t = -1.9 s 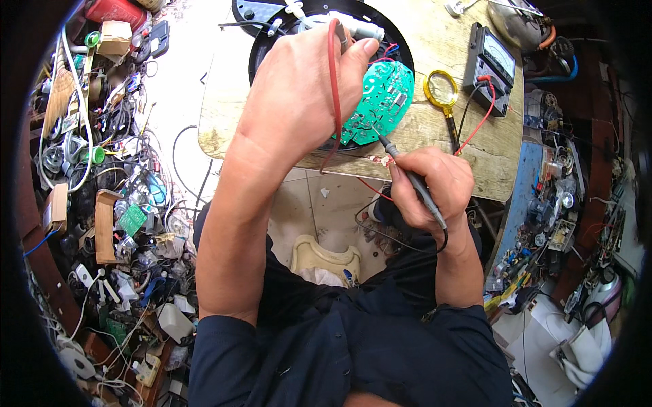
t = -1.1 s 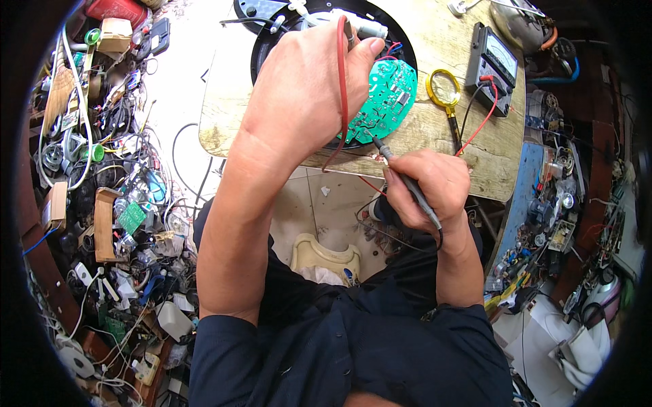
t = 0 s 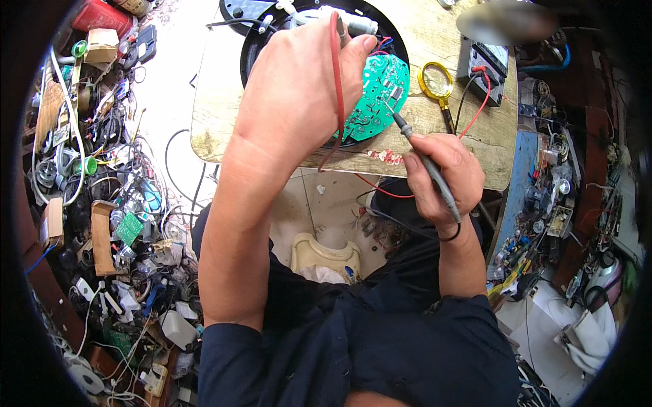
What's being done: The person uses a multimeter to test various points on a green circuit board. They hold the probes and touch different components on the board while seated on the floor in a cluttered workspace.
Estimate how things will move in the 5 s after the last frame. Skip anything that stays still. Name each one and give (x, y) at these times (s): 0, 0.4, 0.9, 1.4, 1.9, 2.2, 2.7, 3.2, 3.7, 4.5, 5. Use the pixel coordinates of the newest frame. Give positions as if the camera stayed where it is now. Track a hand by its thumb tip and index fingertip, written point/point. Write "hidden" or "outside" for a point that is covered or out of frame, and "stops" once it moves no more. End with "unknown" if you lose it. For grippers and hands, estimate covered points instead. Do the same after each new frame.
grey test probe with red lead: (342, 32) (340, 31) (340, 32) (341, 30) (334, 41) (333, 54) (333, 38) (340, 32) (335, 32) (327, 53) (321, 65)
grey test probe with black lead: (427, 162) (425, 163) (415, 158) (414, 157) (447, 179) (528, 157) (503, 103) stops
left hand: (370, 41)/(339, 62) (368, 42)/(340, 62) (370, 41)/(338, 64) (370, 42)/(340, 62) (363, 43)/(338, 64) (356, 43)/(333, 63) (361, 42)/(338, 66) (369, 43)/(339, 63) (367, 42)/(338, 63) (357, 49)/(333, 67) (343, 54)/(326, 74)
right hand: (405, 152)/(416, 137) (402, 151)/(410, 141) (395, 146)/(399, 137) (394, 145)/(399, 136) (421, 165)/(437, 158) (518, 116)/(525, 107) (489, 86)/(501, 75) stops

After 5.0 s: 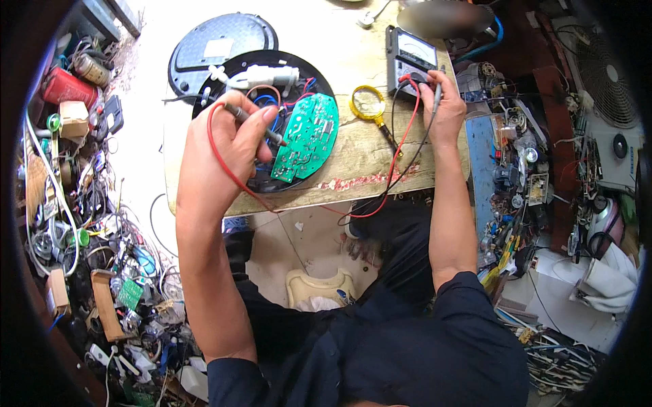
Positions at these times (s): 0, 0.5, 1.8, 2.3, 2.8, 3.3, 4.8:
grey test probe with black lead: (438, 96) (427, 94) (426, 102) (444, 102) (448, 155) (371, 188) (362, 193)
left hand: (269, 109)/(261, 129) (255, 96)/(255, 130) (258, 95)/(258, 131) (264, 91)/(261, 113) (265, 86)/(260, 115) (272, 84)/(264, 114) (268, 87)/(264, 119)
right hand: (423, 85)/(430, 73) (414, 81)/(424, 76) (416, 89)/(425, 83) (428, 86)/(435, 78) (426, 120)/(430, 100) (348, 183)/(358, 172) (338, 186)/(345, 180)

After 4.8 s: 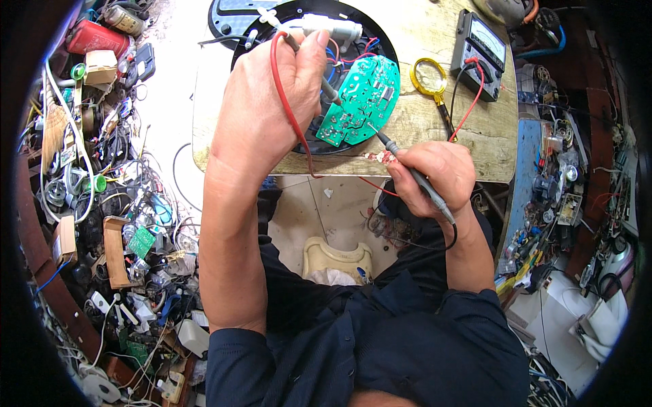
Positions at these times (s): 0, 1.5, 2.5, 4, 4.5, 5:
grey test probe with black lead: (416, 174) (416, 164) (409, 154) (411, 148) (413, 159) (412, 155)
left hand: (331, 35)/(318, 72) (335, 35)/(318, 69) (337, 39)/(320, 70) (338, 36)/(322, 70) (337, 38)/(320, 69) (346, 45)/(323, 70)
right hand: (390, 160)/(400, 155) (396, 155)/(404, 143) (390, 144)/(393, 133) (388, 140)/(392, 129) (389, 148)/(391, 136) (388, 145)/(390, 134)

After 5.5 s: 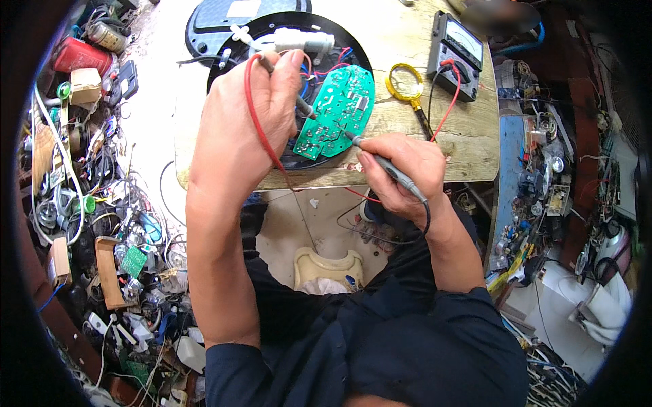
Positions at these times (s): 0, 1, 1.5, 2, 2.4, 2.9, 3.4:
grey test probe with black lead: (387, 166) (388, 165) (385, 166) (381, 172) stops

